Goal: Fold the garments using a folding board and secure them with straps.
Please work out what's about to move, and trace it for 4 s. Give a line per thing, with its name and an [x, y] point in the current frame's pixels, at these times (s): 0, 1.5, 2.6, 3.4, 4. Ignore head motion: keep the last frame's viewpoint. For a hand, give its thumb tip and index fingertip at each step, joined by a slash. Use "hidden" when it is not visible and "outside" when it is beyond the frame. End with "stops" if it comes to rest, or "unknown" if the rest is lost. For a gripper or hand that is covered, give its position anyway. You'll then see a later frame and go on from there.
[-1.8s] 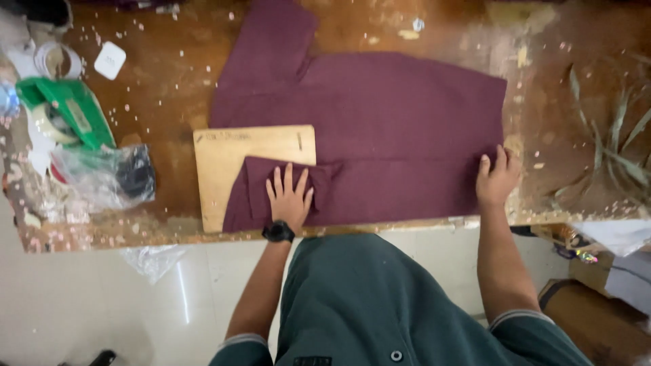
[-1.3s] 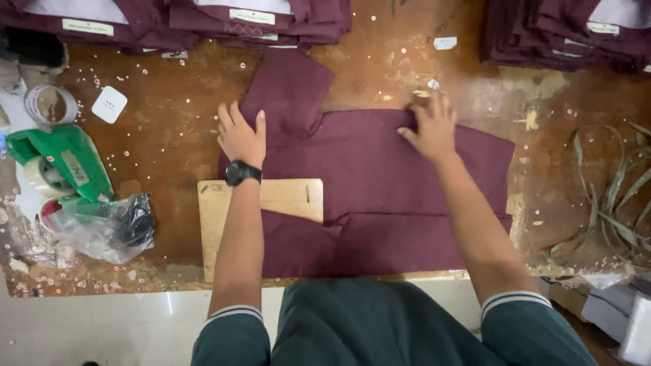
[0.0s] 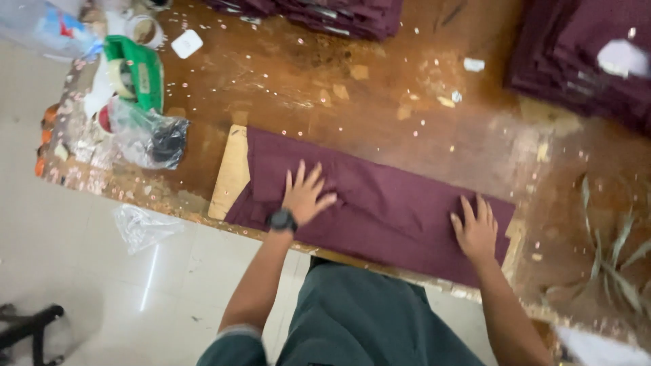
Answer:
maroon shirt: [371, 206] [335, 221] [315, 208] [316, 210] [258, 209]
left hand: [336, 197]/[327, 179] [382, 259]/[380, 256] [359, 237]/[358, 226] [382, 270]/[380, 252] [234, 228]/[238, 239]
right hand: [454, 217]/[463, 198] [435, 228]/[424, 217] [395, 175]/[390, 168] [412, 216]/[400, 216] [223, 163]/[212, 161]

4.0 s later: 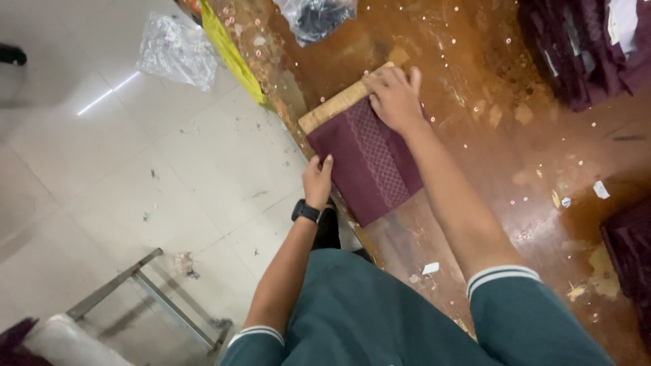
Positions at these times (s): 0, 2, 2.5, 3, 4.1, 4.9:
maroon shirt: [368, 161] [394, 187] [385, 155] [415, 146] [425, 100] [427, 110]
wooden folding board: [338, 104] [451, 281] [472, 248] stops
left hand: [329, 157]/[322, 168] [345, 192]/[337, 201] [330, 147]/[326, 143] [348, 137]/[346, 116] [387, 16]/[390, 4] [371, 114]/[363, 102]
right hand: [379, 93]/[371, 81] [445, 344]/[450, 343] [364, 205]/[380, 185] [370, 187]/[387, 171] [376, 173]/[397, 153] [428, 174]/[438, 179]

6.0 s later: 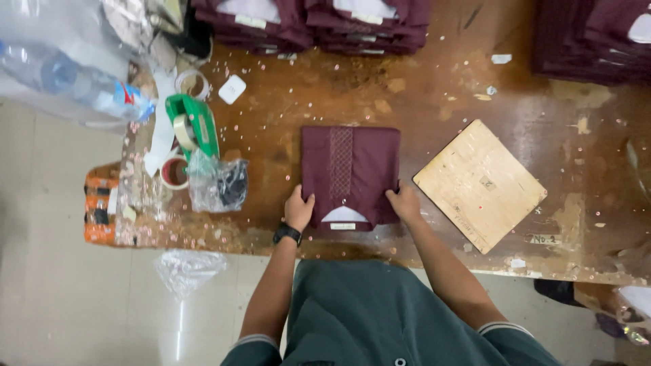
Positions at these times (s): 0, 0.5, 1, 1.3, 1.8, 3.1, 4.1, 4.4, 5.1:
maroon shirt: [350, 176] [379, 157] [477, 60] outside [488, 21] stops
left hand: [312, 194]/[305, 186] [349, 168]/[343, 155] [450, 69]/[439, 60] [460, 19]/[444, 3] [411, 170]/[414, 152] outside outside outside outside
right hand: [388, 191]/[393, 187] [420, 174]/[423, 170] [517, 75]/[521, 72] [532, 19]/[545, 7] [420, 202]/[430, 185] outside/[357, 361] outside outside outside

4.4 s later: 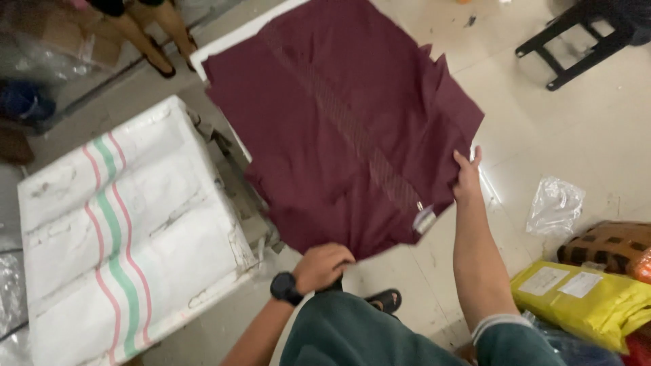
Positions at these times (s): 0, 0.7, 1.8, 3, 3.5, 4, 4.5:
maroon shirt: [341, 127] [607, 345] outside outside outside outside outside
left hand: [349, 261]/[352, 260] outside outside outside outside outside outside
right hand: [457, 151]/[479, 147] outside outside outside outside outside outside

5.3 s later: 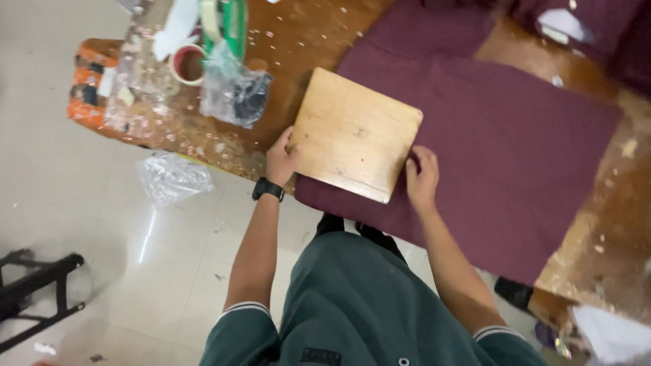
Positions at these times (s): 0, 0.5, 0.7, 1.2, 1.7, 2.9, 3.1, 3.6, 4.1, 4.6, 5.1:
wooden folding board: [355, 134] [309, 119] stops
maroon shirt: [468, 147] [468, 147] [468, 147] [449, 199] [474, 150] [465, 140] [469, 147] [449, 172] [451, 172] [445, 172] [414, 159]
left hand: [299, 144]/[291, 127] [283, 198]/[279, 193] [329, 214]/[320, 196] [316, 237]/[303, 210] [371, 167]/[371, 146] [417, 16]/[393, 1] [407, 57]/[405, 48] [414, 140]/[418, 121] [461, 152]/[476, 131] [446, 183]/[442, 161] [550, 260]/[557, 248]
right hand: [410, 160]/[413, 148] [481, 294]/[480, 295] [467, 259]/[455, 256] [536, 313]/[541, 299] [459, 230]/[475, 221] [587, 108]/[595, 88] [606, 145]/[612, 137] [525, 204]/[543, 190] [485, 201]/[503, 191] [594, 222]/[602, 221] [583, 182]/[595, 176]

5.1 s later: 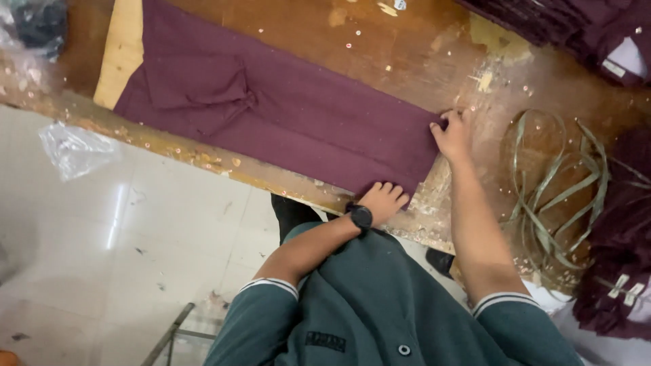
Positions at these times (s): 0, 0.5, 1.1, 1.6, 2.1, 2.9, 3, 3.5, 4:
wooden folding board: [122, 53] [122, 53] [122, 53] [122, 53] [111, 46] [273, 151] [280, 150] [308, 161] [377, 108]
maroon shirt: [280, 112] [239, 111] [221, 98] [131, 73] [145, 74] [217, 95] [214, 97] [212, 87] [213, 59]
left hand: [398, 210]/[403, 197] [288, 175]/[286, 173] [292, 177]/[288, 160] [84, 103]/[105, 113] [83, 100]/[87, 105] [201, 167]/[191, 153] [214, 163]/[207, 149] [184, 133]/[178, 132] [168, 86]/[159, 84]
right hand: [432, 125]/[443, 117] [326, 103]/[323, 82] [316, 133]/[313, 129] [86, 54]/[83, 45] [156, 26]/[171, 8] [310, 137]/[308, 133] [299, 154]/[301, 150] [342, 186]/[342, 191] [385, 164]/[394, 167]

